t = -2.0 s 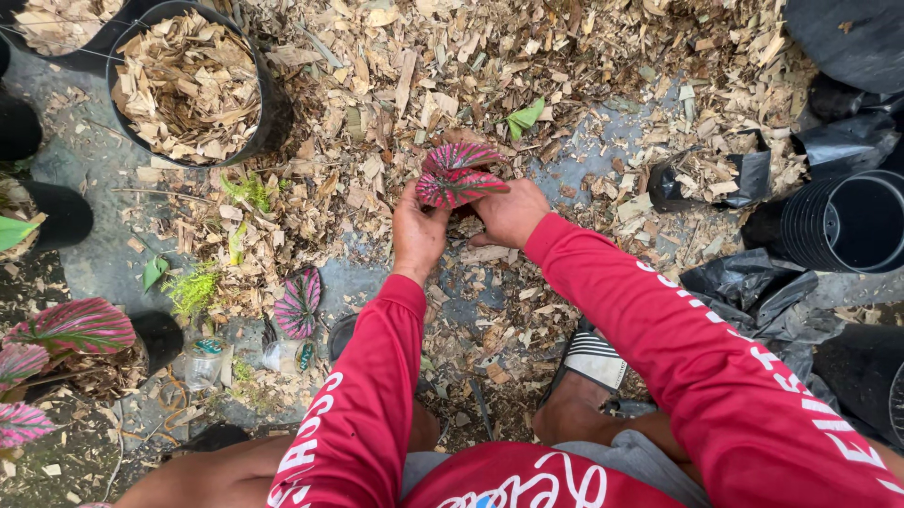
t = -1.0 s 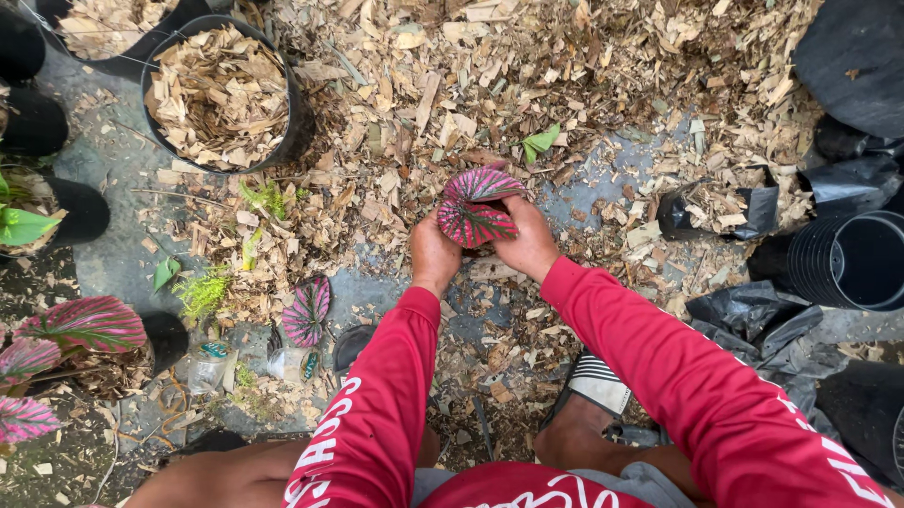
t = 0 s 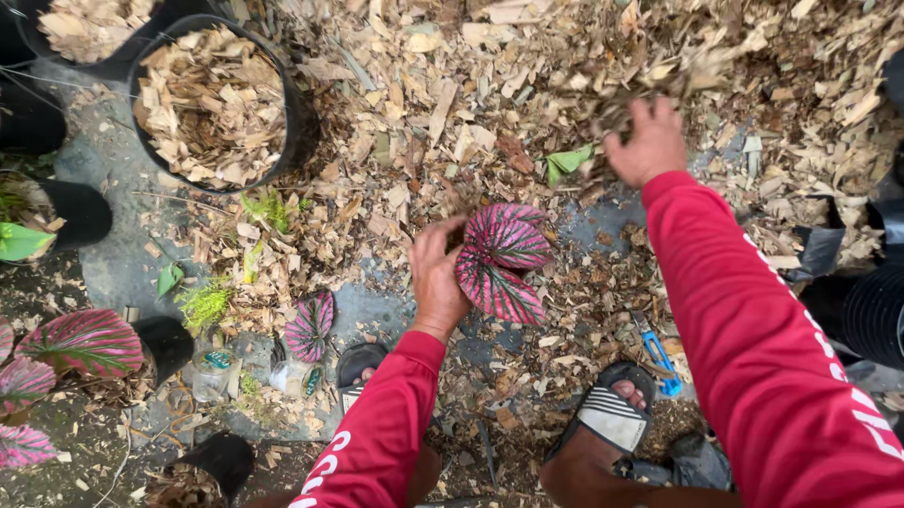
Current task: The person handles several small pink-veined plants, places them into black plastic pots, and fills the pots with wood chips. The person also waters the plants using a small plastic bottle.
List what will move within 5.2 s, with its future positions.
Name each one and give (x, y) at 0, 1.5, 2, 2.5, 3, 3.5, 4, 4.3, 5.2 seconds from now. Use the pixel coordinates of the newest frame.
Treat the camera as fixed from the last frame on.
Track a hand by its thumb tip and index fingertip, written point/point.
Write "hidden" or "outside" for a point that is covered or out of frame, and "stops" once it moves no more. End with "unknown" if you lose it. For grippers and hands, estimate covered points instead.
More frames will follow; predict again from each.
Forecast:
small pink-veined plant in black pot: (501, 261) (477, 239) (492, 252) (500, 258) (500, 264) (505, 264) (507, 272) (505, 277) (503, 268)
left hand: (481, 262)/(480, 245) (476, 262)/(475, 254) (483, 268)/(477, 240) (487, 277)/(479, 243) (465, 280)/(466, 242) (469, 241)/(469, 228) (474, 257)/(480, 248) (470, 260)/(478, 253) (448, 228)/(451, 208)
right hand: (610, 139)/(634, 102) (572, 276)/(556, 247) (516, 295)/(526, 263) (515, 292)/(529, 258) (549, 283)/(576, 236) (542, 362)/(512, 323) (554, 195)/(535, 179) (502, 224)/(466, 195) (563, 212)/(546, 191)

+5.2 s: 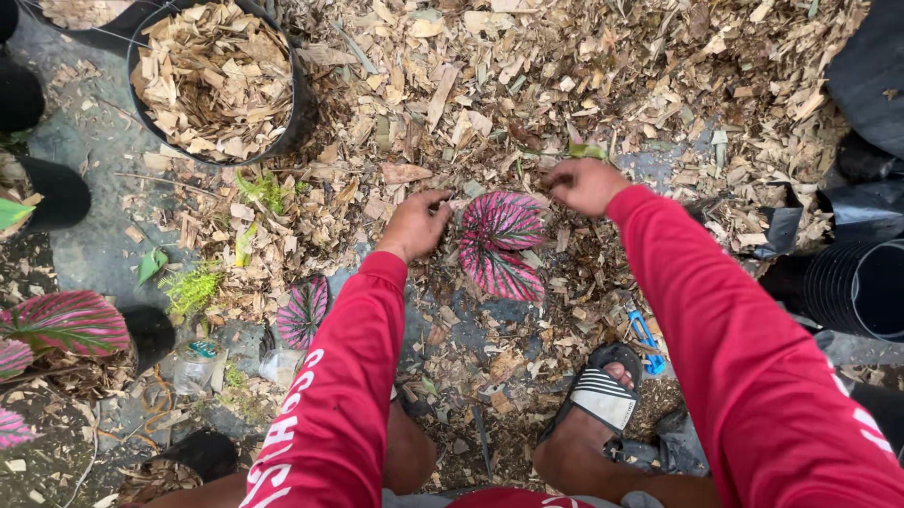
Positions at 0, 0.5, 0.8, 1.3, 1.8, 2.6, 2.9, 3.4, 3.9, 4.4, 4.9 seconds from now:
small pink-veined plant in black pot: (500, 244) (498, 212) (511, 214) (505, 211) (485, 208) (499, 212) (499, 211) (502, 209) (502, 205) (502, 211) (506, 211)
left hand: (448, 204)/(449, 186) (457, 250)/(436, 234) (506, 254)/(435, 223) (507, 227)/(447, 194) (491, 229)/(468, 201) (490, 245)/(473, 213) (479, 237)/(475, 210) (479, 235)/(473, 209) (477, 235)/(474, 207) (475, 240)/(465, 230) (477, 241)/(467, 229)
right hand: (557, 189)/(540, 171) (539, 261)/(537, 222) (534, 266)/(559, 220) (534, 327)/(511, 296) (571, 232)/(556, 206) (530, 244)/(535, 197) (505, 231)/(523, 182) (522, 213)/(537, 174) (508, 214)/(496, 182) (516, 231)/(513, 190) (512, 282)/(506, 243)

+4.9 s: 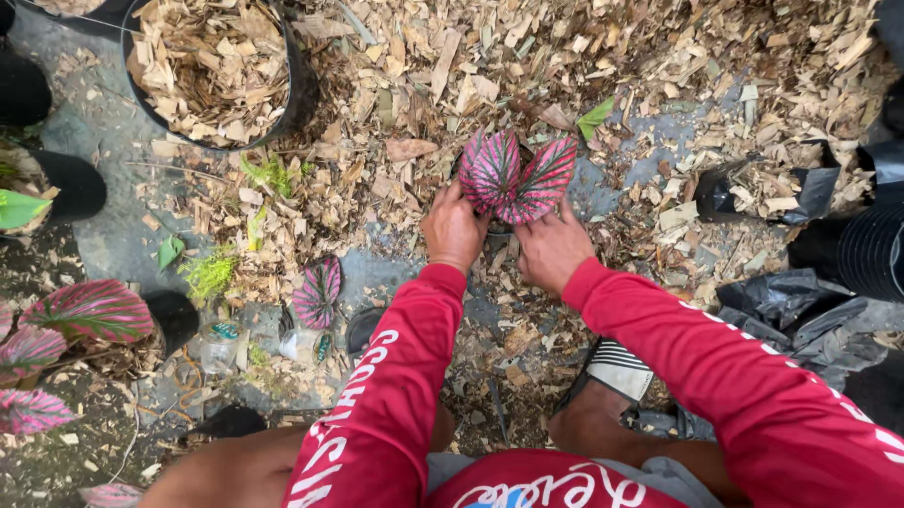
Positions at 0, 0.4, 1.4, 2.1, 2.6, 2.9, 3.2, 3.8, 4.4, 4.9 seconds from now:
small pink-veined plant in black pot: (514, 182) (508, 186) (491, 205) (491, 201) (493, 209) stops
left hand: (486, 214)/(475, 202) (484, 213)/(473, 200) (451, 199)/(436, 161) (448, 204)/(453, 193) (467, 238)/(453, 191) (470, 241)/(457, 200) (466, 235)/(454, 220) (464, 236)/(451, 225) (465, 233)/(455, 223) (468, 234)/(459, 209)
right hand: (523, 256)/(516, 215) (508, 265)/(501, 226) (531, 214)/(531, 195) (541, 204)/(533, 184) (517, 229)/(512, 190) (511, 238)/(508, 211) (509, 238)/(502, 214) (580, 190)/(580, 167) (528, 252)/(509, 228) (516, 271)/(515, 257)

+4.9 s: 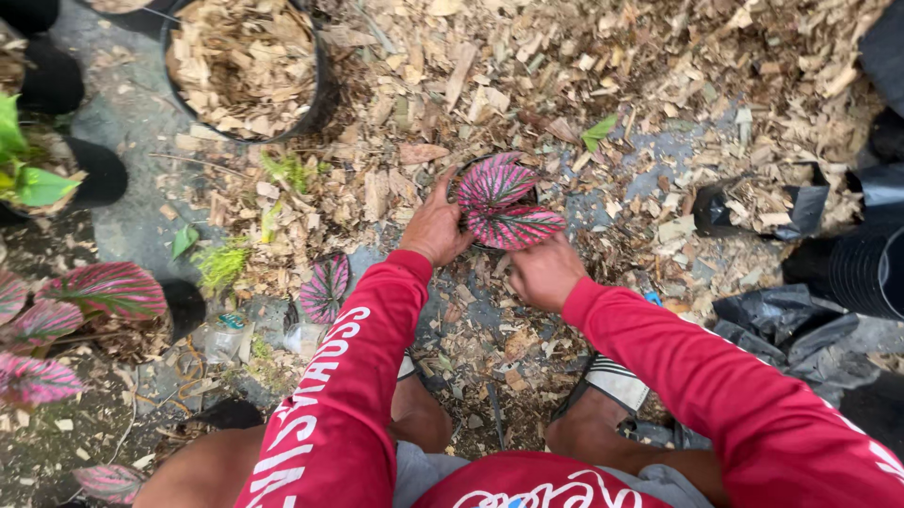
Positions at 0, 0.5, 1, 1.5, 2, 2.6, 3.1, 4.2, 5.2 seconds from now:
small pink-veined plant in black pot: (504, 205) (497, 200) (295, 241) (250, 302) stops
small black plastic pot: (898, 273) (898, 273) (898, 273) (898, 273) (898, 273) outside outside (519, 213) (508, 209)
left hand: (475, 233)/(466, 210) (448, 207)/(444, 200) (295, 284)/(287, 282) (274, 341)/(280, 347) (316, 299)/(319, 292) (438, 239)/(428, 225) (492, 233)/(478, 214) (485, 213)/(473, 190) (474, 213)/(463, 197)
right hand: (519, 271)/(518, 258) (527, 216)/(516, 206) (467, 207)/(453, 183) (509, 296)/(486, 281) (597, 184)/(590, 154) (862, 269)/(867, 273) (902, 247)/outside outside (644, 86)/(675, 51)

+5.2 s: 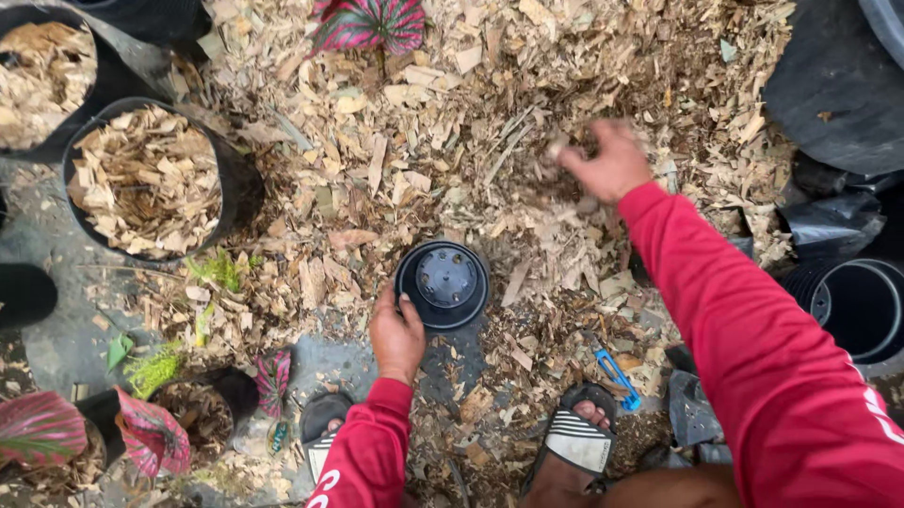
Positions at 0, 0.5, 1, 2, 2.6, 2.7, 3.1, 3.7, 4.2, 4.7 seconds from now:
loose green leaf: (526, 194) (526, 194) (526, 194) (526, 194) (526, 194) (526, 194) (385, 233) hidden hidden hidden
left hand: (403, 297)/(392, 279) (417, 299)/(398, 269) (409, 308)/(385, 279) (476, 333)/(451, 291) (461, 341)/(430, 290) (461, 339)/(429, 288) (466, 333)/(434, 284) (462, 329)/(434, 284) (464, 332)/(433, 286) (430, 335)/(389, 282)
right hand: (545, 165)/(575, 124) (550, 214)/(563, 196) (537, 191)/(534, 180) (519, 221)/(520, 199) (460, 302)/(454, 289) (458, 299)/(456, 286) (383, 239)/(389, 238) (519, 263)/(518, 221) (524, 302)/(517, 260) (490, 245)/(481, 223)

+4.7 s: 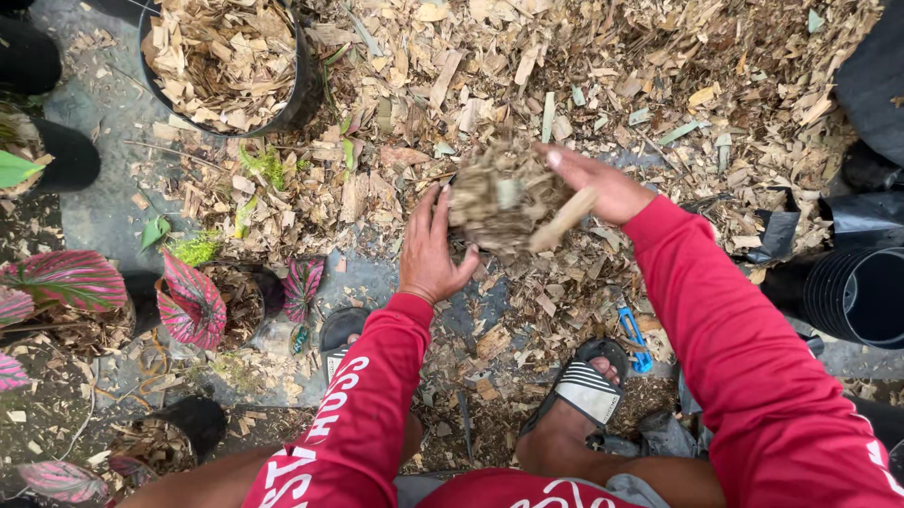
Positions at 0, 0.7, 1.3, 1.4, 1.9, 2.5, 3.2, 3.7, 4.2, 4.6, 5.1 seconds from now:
larger pink-veined plant with several leaves: hidden hidden outside outside outside outside outside outside outside (564, 53) (520, 123)
left hand: (472, 249)/(444, 188) (477, 262)/(473, 223) (485, 249)/(477, 207) (483, 226)/(474, 203) outside outside outside outside (638, 72)/(634, 51) (546, 120)/(559, 90) (524, 138)/(536, 72)
right hand: (557, 157)/(544, 144) (524, 259)/(510, 216) (507, 240)/(505, 216) (522, 200)/(523, 181) (568, 216)/(603, 152) (570, 208)/(608, 148) (578, 203)/(610, 154) outside (636, 38)/(631, 10) (618, 96)/(608, 19) (572, 142)/(568, 38)

